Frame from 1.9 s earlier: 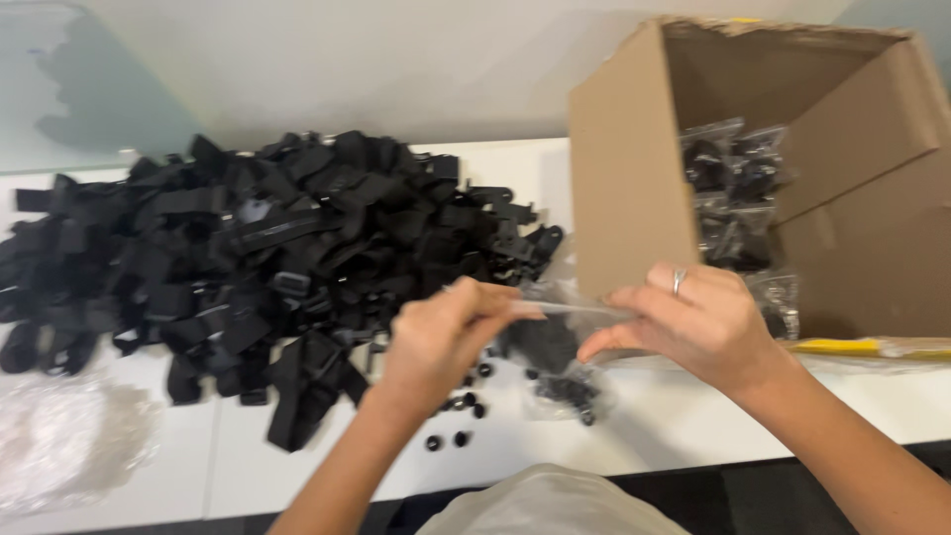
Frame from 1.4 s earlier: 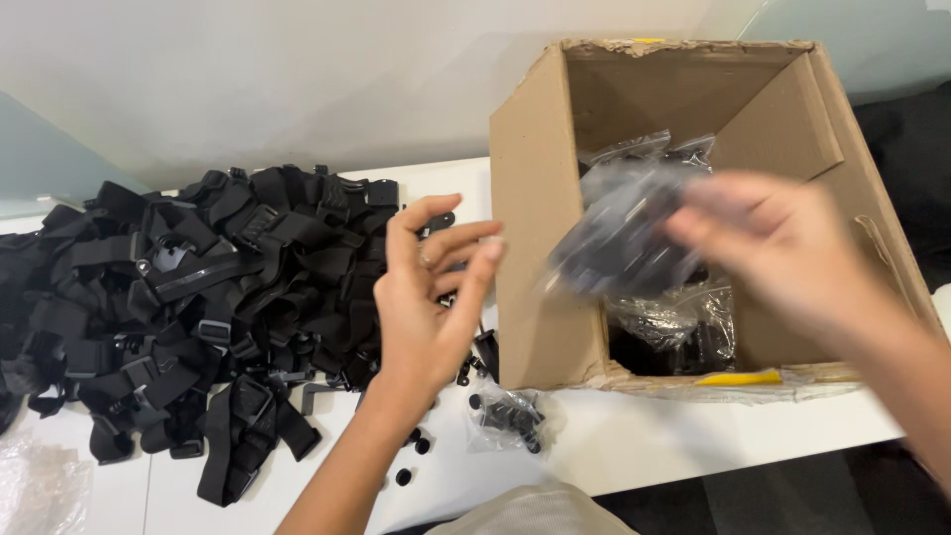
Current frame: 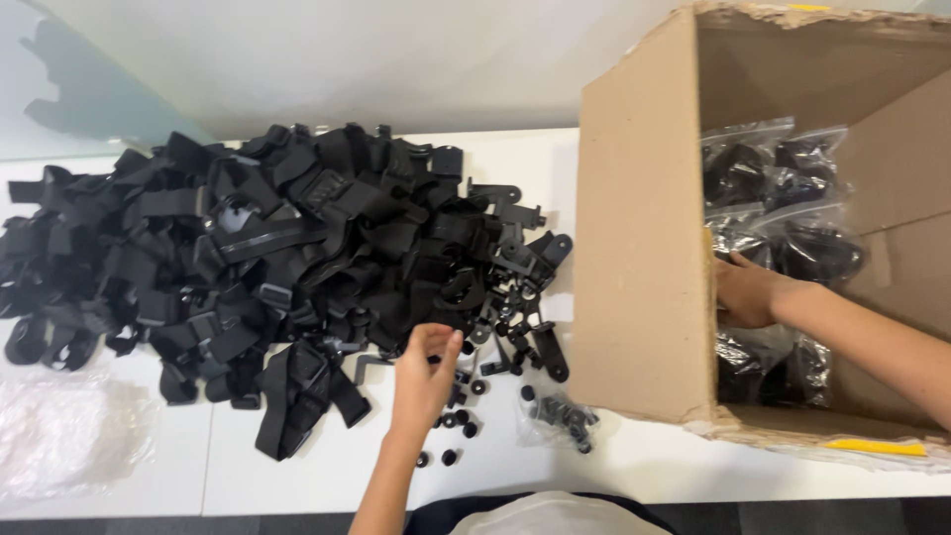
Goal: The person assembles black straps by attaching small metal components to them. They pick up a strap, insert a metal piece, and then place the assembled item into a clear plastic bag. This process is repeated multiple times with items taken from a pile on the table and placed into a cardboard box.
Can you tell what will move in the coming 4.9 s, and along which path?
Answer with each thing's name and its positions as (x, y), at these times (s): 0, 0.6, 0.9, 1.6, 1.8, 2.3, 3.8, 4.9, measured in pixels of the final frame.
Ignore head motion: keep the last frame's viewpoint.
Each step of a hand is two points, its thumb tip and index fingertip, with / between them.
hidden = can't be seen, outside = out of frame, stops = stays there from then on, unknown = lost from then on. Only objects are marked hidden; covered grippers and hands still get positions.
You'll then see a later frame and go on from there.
black strap with mounting plate: hidden hidden hidden (160, 268) (135, 267) (163, 260) (317, 405) (361, 396)
left hand: (459, 335)/(447, 331) (356, 341)/(364, 344) (227, 329)/(231, 329) (181, 275)/(175, 271) (147, 273)/(148, 270) (170, 274)/(168, 260) (335, 411)/(345, 426) (367, 399)/(370, 418)
right hand: (714, 321)/(680, 278) (564, 259)/(558, 187) (304, 310)/(297, 232) (289, 295)/(280, 238) (276, 293)/(277, 241) (282, 298)/(278, 249) (518, 373)/(514, 358) (602, 410)/(629, 403)

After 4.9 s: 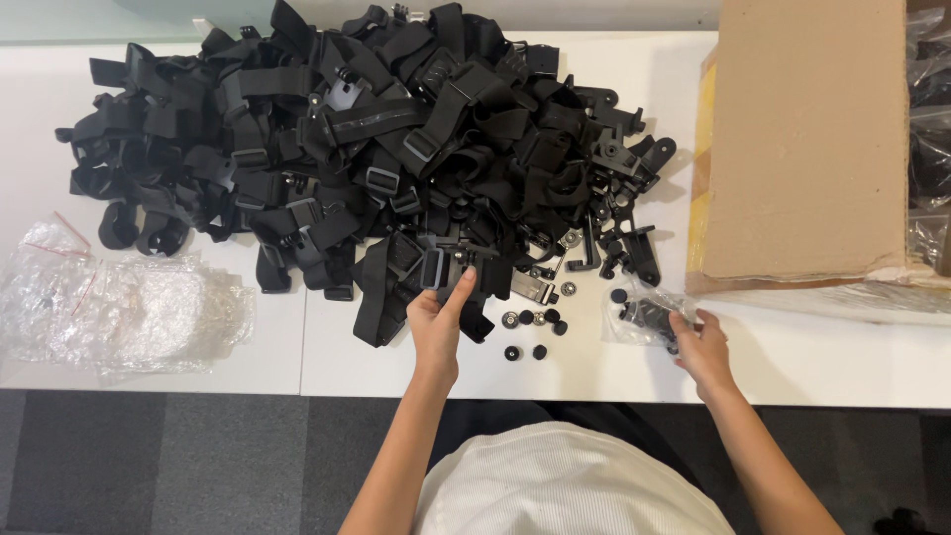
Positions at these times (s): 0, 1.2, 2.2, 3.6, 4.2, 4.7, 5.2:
black strap with mounting plate: (462, 272) (466, 276) (463, 277) (461, 268) (466, 274) (492, 284) (519, 288)
small crinkled clear screw bag: (648, 317) (612, 297) (602, 283) (600, 294) (594, 280) (579, 291) (589, 291)
left hand: (470, 275)/(469, 295) (472, 276)/(476, 288) (467, 278)/(471, 291) (470, 271)/(469, 291) (475, 274)/(470, 299) (492, 279)/(496, 291) (520, 286)/(516, 296)
right hand: (676, 313)/(700, 311) (629, 286)/(635, 277) (626, 288)/(631, 280) (651, 298)/(654, 296) (634, 285)/(644, 283) (635, 294)/(635, 279) (634, 288)/(645, 274)

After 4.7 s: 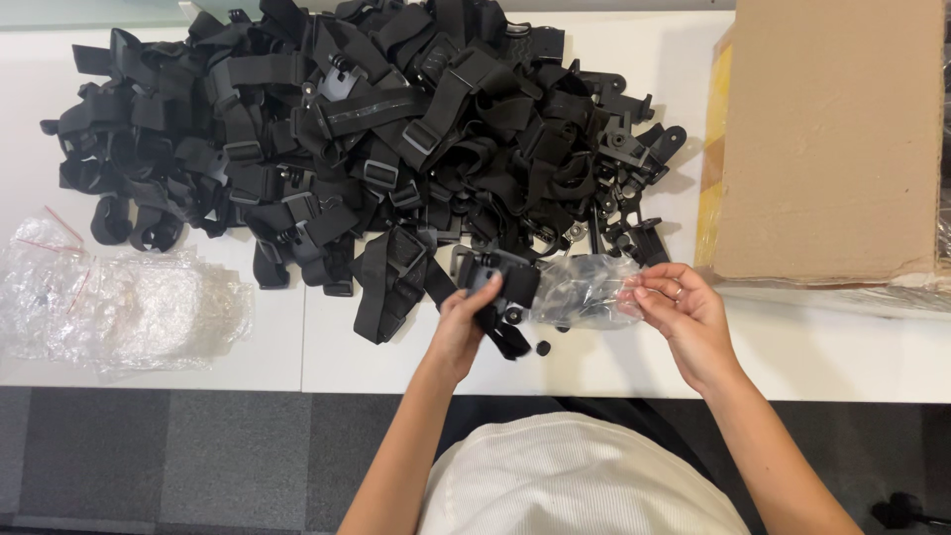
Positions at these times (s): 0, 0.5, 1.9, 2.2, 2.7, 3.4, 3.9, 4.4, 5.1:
black strap with mounting plate: (495, 282) (523, 285) (423, 280) (437, 282) (484, 281) (492, 282) (478, 291) (443, 300) (392, 296)
small crinkled clear screw bag: (585, 291) (595, 290) (695, 209) (683, 219) stops
black thumbscrew with metal shaft: hidden hidden (658, 283) (658, 283) (665, 292) (535, 258) (511, 265) (473, 277) (427, 270)
left hand: (495, 277)/(499, 289) (524, 285)/(519, 294) (438, 278)/(433, 304) (449, 283)/(441, 308) (481, 290)/(480, 308) (498, 290)/(499, 303) (476, 295)/(486, 317) (444, 303)/(462, 318) (398, 306)/(410, 327)
right hand: (643, 293)/(643, 277) (641, 285)/(653, 270) (689, 275)/(677, 237) (682, 283)/(681, 257) (666, 300)/(670, 287) (554, 271)/(544, 256) (532, 275)/(526, 261) (498, 285)/(491, 271) (444, 282)/(442, 263)

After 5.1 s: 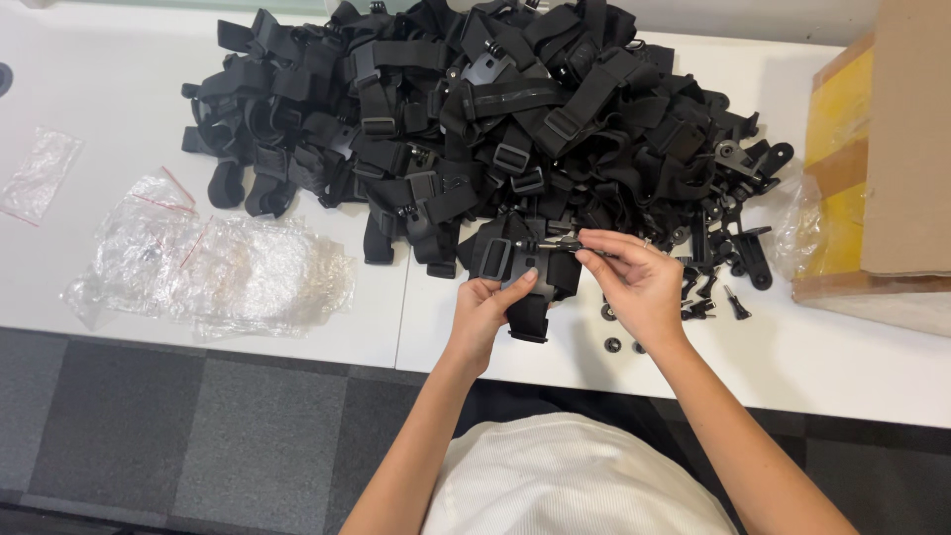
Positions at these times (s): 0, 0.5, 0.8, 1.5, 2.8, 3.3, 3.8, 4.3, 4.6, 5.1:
black strap with mounting plate: (525, 267) (533, 261) (523, 252) (527, 249) (530, 259) (538, 253) (541, 250) (548, 244) (549, 239) (557, 228)
black thumbscrew with metal shaft: (565, 245) (576, 243) (571, 230) (586, 225) (588, 237) (593, 239) (597, 234) (600, 227) (604, 229) (609, 221)
left hand: (532, 276)/(535, 300) (546, 274)/(539, 296) (533, 258)/(522, 285) (538, 260)/(541, 272) (543, 270)/(540, 288) (550, 269)/(543, 286) (554, 263)/(552, 279) (565, 259)/(545, 287) (564, 254)/(559, 268) (579, 250)/(568, 264)
right hand: (583, 257)/(583, 239) (595, 229)/(589, 233) (581, 236)/(584, 231) (606, 212)/(602, 240) (604, 244)/(616, 224) (600, 243)/(607, 229) (611, 245)/(619, 228) (616, 232)/(618, 230) (628, 212)/(607, 255) (628, 210)/(638, 248)

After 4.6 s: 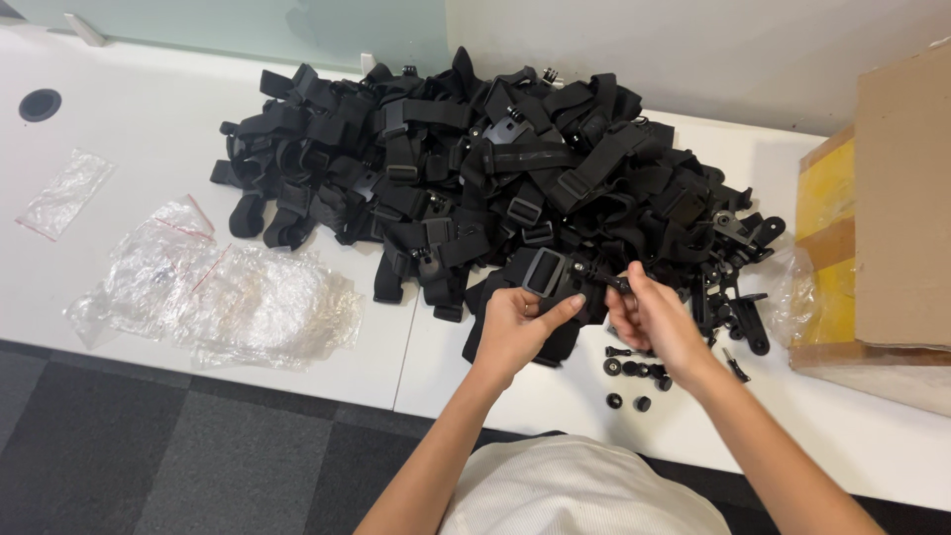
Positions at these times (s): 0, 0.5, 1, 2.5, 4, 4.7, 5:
black strap with mounting plate: (565, 285) (571, 275) (549, 261) (512, 330) (446, 328) (431, 343) (431, 343)
clear zip bag: hidden hidden hidden hidden hidden (350, 263) (406, 264)
left hand: (578, 300)/(572, 313) (591, 298)/(579, 310) (574, 309)/(576, 265) (505, 312)/(492, 294) (336, 313)/(316, 301) (359, 297)/(352, 280) (362, 309)/(337, 299)
right hand: (637, 267)/(615, 305) (636, 266)/(645, 301) (618, 286)/(593, 257) (540, 338)/(545, 282) (452, 338)/(457, 305) (404, 288)/(395, 274) (448, 247)/(440, 252)

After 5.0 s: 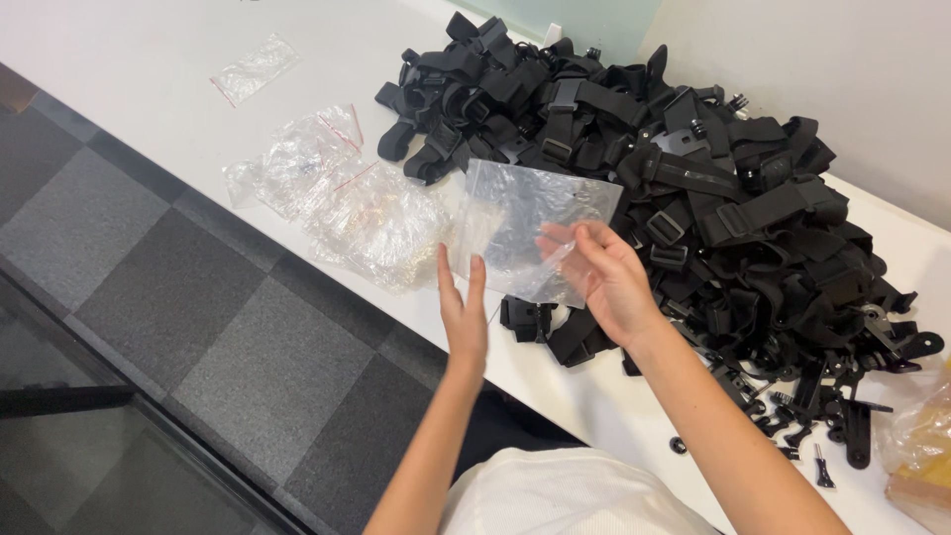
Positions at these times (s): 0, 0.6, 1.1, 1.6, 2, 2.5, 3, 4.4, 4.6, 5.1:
black strap with mounting plate: (529, 317) (529, 317) (527, 314) (526, 311) (525, 310) (542, 308) (534, 305) (504, 343) (516, 337) (519, 339)
clear zip bag: (535, 233) (538, 254) (521, 263) (517, 286) (456, 327) (477, 336) (519, 342) (507, 334) (518, 333) (522, 335)
left hand: (475, 261)/(450, 244) (503, 265)/(501, 258) (548, 296)/(543, 288) (482, 288)/(480, 280) (445, 311)/(449, 288) (443, 325)/(458, 291) (490, 327)/(508, 283) (493, 310)/(481, 290) (487, 351)/(475, 313) (474, 318)/(461, 297)
right hand: (583, 232)/(572, 234) (596, 253)/(616, 231) (561, 281)/(551, 283) (564, 275)/(557, 279) (517, 317)/(554, 300) (540, 310)/(552, 289) (537, 315)/(552, 288) (548, 352)/(556, 342) (565, 336)/(561, 326) (575, 324)/(566, 301)

